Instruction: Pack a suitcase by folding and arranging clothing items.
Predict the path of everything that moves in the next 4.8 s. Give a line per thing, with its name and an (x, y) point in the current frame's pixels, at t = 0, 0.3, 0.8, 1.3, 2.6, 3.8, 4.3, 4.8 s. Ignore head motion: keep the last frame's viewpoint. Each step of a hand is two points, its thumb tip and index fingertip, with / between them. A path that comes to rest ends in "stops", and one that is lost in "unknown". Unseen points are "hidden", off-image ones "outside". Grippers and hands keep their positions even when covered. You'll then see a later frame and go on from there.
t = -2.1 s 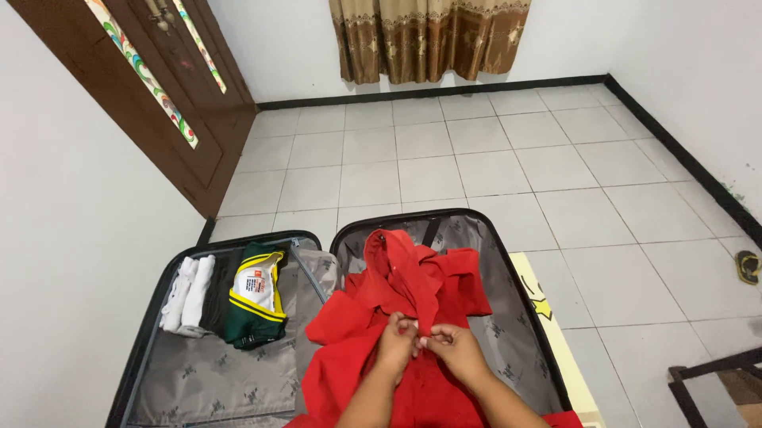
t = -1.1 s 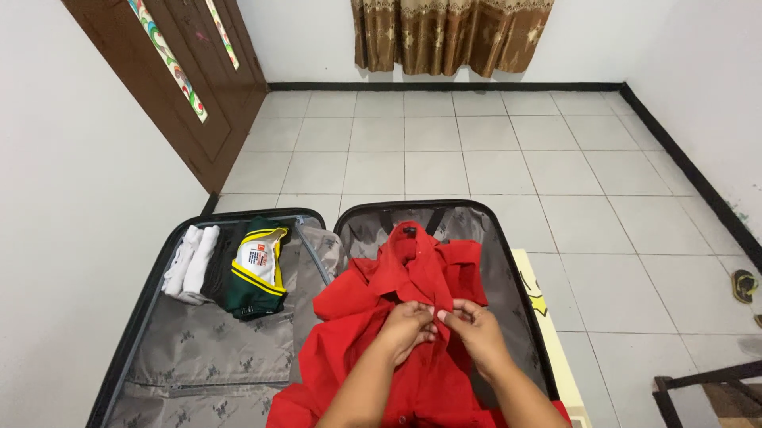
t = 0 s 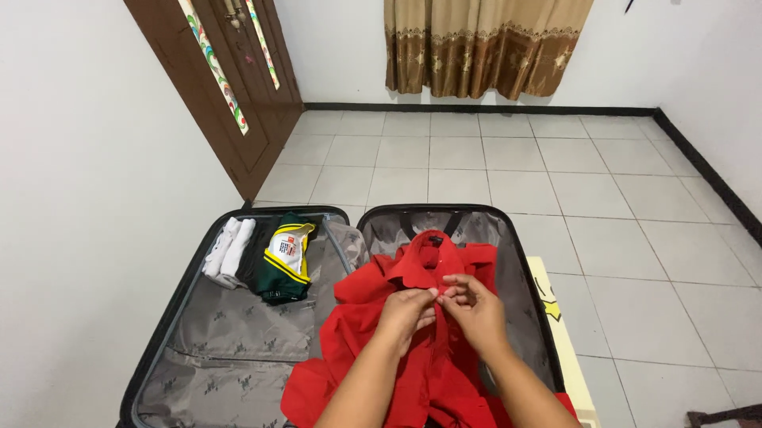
red button-up shirt: (429, 335) (428, 335) (423, 333) (428, 334) (418, 335) (418, 341) (419, 333) (414, 325)
left hand: (432, 290)/(436, 297) (435, 293)/(442, 297) (436, 321)/(438, 318) (437, 300)/(434, 302) (428, 293)/(428, 300) (443, 382)/(446, 383) (426, 337)/(425, 337) (418, 325)/(422, 326)
right hand: (443, 299)/(444, 280) (446, 296)/(446, 284) (449, 302)/(449, 304) (453, 295)/(448, 303) (426, 304)/(431, 299) (465, 373)/(473, 372) (439, 341)/(442, 344) (435, 323)/(425, 321)

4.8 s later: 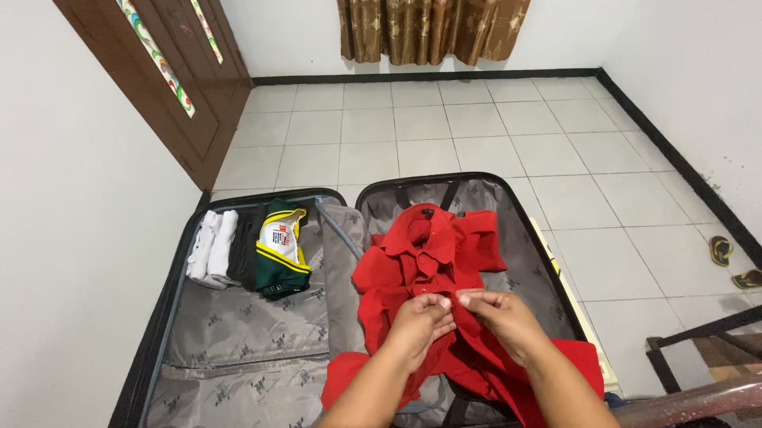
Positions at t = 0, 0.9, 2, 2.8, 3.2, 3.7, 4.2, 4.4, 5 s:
red button-up shirt: (443, 303) (448, 309) (451, 323) (471, 317) (477, 319) (474, 324) (463, 317) (462, 317) (478, 321)
left hand: (445, 302)/(449, 302) (462, 293)/(460, 294) (490, 403)/(484, 400) (481, 305)/(481, 307) (499, 308)/(500, 308) (489, 303)/(489, 303) (456, 348)/(458, 343) (451, 356)/(451, 349) (492, 303)/(490, 304)
right hand: (468, 297)/(454, 298) (458, 316)/(466, 294) (580, 370)/(589, 360) (505, 307)/(493, 305) (506, 314)/(504, 310) (506, 348)/(502, 323) (556, 357)/(542, 339) (574, 372)/(574, 361) (508, 311)/(508, 308)

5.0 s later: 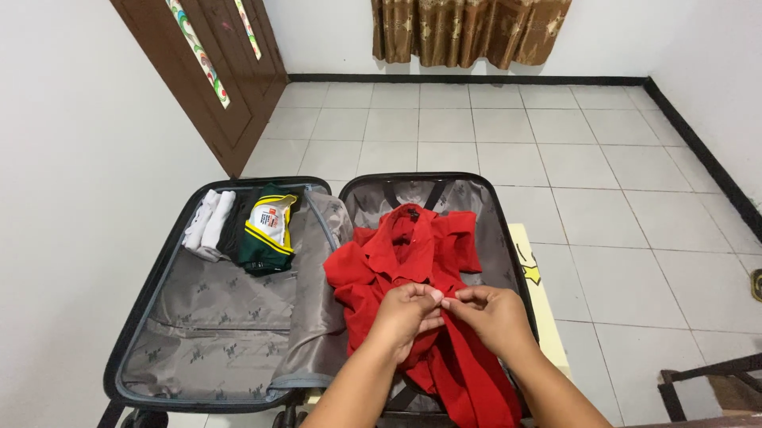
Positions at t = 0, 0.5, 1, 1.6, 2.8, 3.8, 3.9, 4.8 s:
red button-up shirt: (423, 309) (427, 305) (423, 302) (422, 298) (424, 284) (433, 258) (427, 237) (360, 209)
left hand: (438, 293)/(437, 294) (439, 282)/(443, 289) (442, 285)/(443, 288) (431, 288)/(426, 282) (304, 217)/(305, 227) (328, 194)/(336, 195) (303, 166)/(309, 167) (166, 119)/(182, 110)
right hand: (451, 303)/(455, 300) (451, 295)/(449, 291) (450, 299)/(451, 292) (450, 288)/(444, 287) (511, 213)/(497, 201) (557, 194)/(527, 201) (563, 168)/(537, 172) (533, 131)/(501, 133)

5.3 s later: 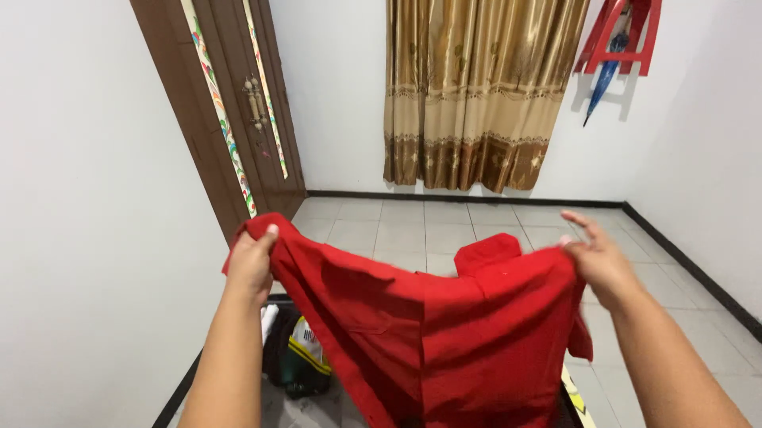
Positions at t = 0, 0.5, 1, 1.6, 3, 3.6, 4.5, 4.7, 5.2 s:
red button-up shirt: (435, 335) (439, 261) (440, 305) (450, 358) (457, 359) (452, 368) (456, 368) stops
left hand: (279, 230)/(284, 232) (305, 164)/(300, 155) (328, 298)/(320, 286) (423, 372)/(409, 355) (452, 357)/(453, 360) (446, 377)/(451, 380) (453, 375)/(449, 380) (421, 345)/(411, 335) (408, 332)/(404, 330)
right hand: (563, 241)/(562, 223) (594, 165)/(582, 151) (584, 297)/(574, 272) (486, 373)/(492, 365) (462, 363)/(456, 361) (457, 377)/(450, 376) (468, 383)/(461, 380) (505, 358)/(501, 355) (502, 364)/(503, 351)

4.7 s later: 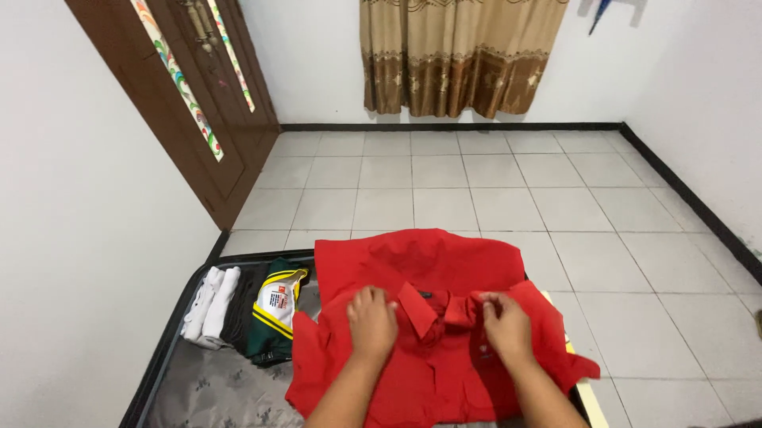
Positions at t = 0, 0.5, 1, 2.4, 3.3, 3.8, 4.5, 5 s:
red button-up shirt: (429, 323) (433, 320) (429, 316) (431, 297) (599, 178) (726, 236) (468, 338) (433, 340)
left hand: (393, 303)/(382, 293) (380, 288)/(376, 286) (447, 279)/(436, 294) (345, 241)/(347, 237) (462, 35)/outside (482, 36)/(496, 15) (329, 229)/(329, 220) outside
right hand: (484, 311)/(479, 306) (481, 312)/(482, 299) (481, 275)/(481, 272) (496, 220)/(497, 213) outside outside (309, 368)/(306, 361) (495, 380)/(489, 355)

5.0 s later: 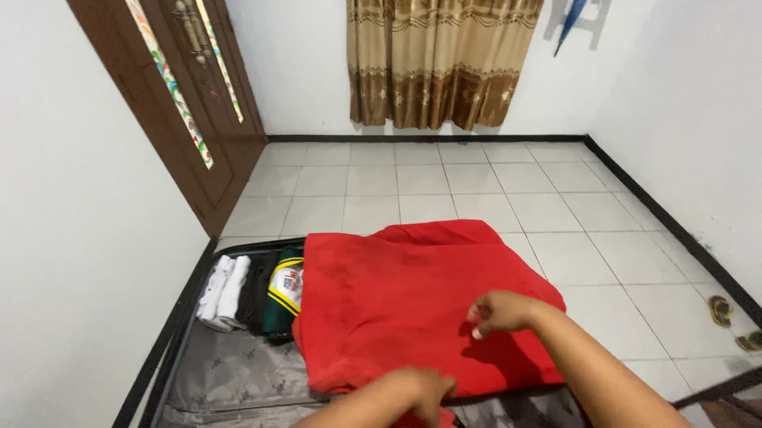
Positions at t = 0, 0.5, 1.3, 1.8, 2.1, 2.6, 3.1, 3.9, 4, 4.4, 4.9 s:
red button-up shirt: (423, 309) (446, 308) (443, 321) (443, 288) (439, 290) (438, 299) (442, 303) (439, 303) (435, 303) (435, 303) (427, 297)
left hand: outside/(446, 397) (381, 290)/(373, 282) (277, 338)/(291, 322) (325, 331)/(324, 339) (301, 316)/(298, 314) (309, 336)/(293, 347) (297, 330)/(286, 338) (309, 340)/(298, 341) (352, 336)/(337, 334) (385, 353)/(354, 337) (390, 346)/(350, 329)
right hand: (476, 339)/(471, 320) (535, 366)/(506, 339) (617, 298)/(611, 300) (576, 274)/(572, 276) (601, 239)/(593, 240) (591, 292)/(592, 304) (600, 301)/(608, 307) (583, 302)/(595, 295) (538, 293)/(539, 283) (414, 306)/(415, 283) (373, 245)/(386, 250)

